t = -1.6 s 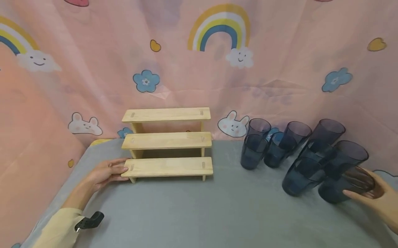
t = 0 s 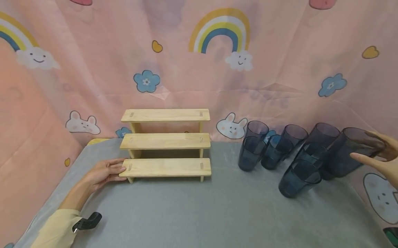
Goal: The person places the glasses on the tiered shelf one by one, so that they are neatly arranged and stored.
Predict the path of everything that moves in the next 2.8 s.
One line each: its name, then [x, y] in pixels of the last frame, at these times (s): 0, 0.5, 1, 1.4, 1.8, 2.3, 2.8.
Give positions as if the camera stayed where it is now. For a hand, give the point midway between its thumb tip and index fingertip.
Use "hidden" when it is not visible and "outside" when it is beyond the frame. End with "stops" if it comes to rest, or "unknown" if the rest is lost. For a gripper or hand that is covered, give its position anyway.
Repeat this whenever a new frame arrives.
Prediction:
dark translucent glass: [353, 152] [333, 138] [305, 128] [283, 126] [260, 120] [241, 109] [212, 102]
right hand: [366, 138] [346, 127] [314, 118] [292, 117] [269, 110] [248, 99] [222, 94]

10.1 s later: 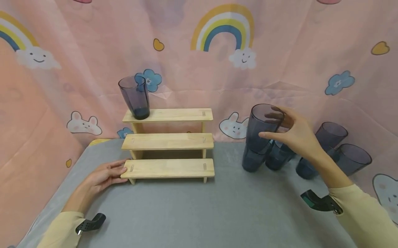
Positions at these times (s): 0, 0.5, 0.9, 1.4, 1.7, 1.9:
dark translucent glass: [264, 127] [239, 117] [220, 110] [196, 102] [181, 98] [173, 96]
right hand: [270, 120] [246, 111] [228, 104] [204, 95] [188, 90] [181, 88]

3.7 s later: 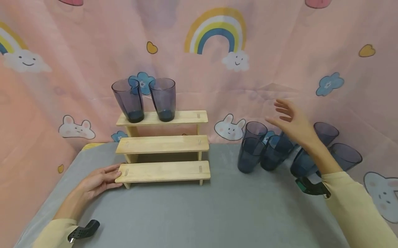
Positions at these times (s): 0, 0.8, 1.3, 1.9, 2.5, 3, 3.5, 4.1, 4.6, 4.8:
dark translucent glass: [342, 159] [342, 159] [338, 161] [339, 161] [356, 152] [355, 131] [329, 123] [291, 116] [261, 117] [250, 116]

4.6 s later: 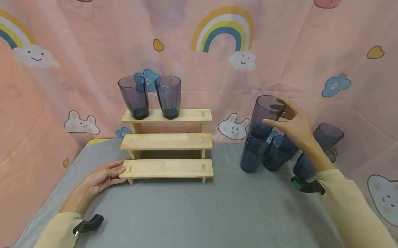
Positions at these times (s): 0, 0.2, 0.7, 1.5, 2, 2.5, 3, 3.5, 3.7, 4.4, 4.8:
dark translucent glass: [266, 117] [255, 116] [236, 109] [205, 96] stops
dark translucent glass: [306, 166] [306, 166] [306, 166] [306, 166] [306, 166] [306, 166] [306, 166] [306, 166] [306, 166] [315, 160] [314, 161]
right hand: [275, 109] [264, 108] [245, 102] [215, 89] [211, 89] [222, 95] [250, 107] [295, 121] [312, 132] [324, 154] [323, 154]

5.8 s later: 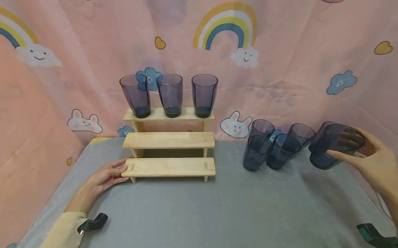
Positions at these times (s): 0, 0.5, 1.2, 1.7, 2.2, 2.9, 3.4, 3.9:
dark translucent glass: [335, 146] [326, 137] [278, 133] [246, 132] [220, 131] [176, 127] [150, 123] [132, 125]
right hand: [344, 137] [338, 128] [287, 123] [254, 123] [229, 121] [183, 118] [158, 115] [141, 117]

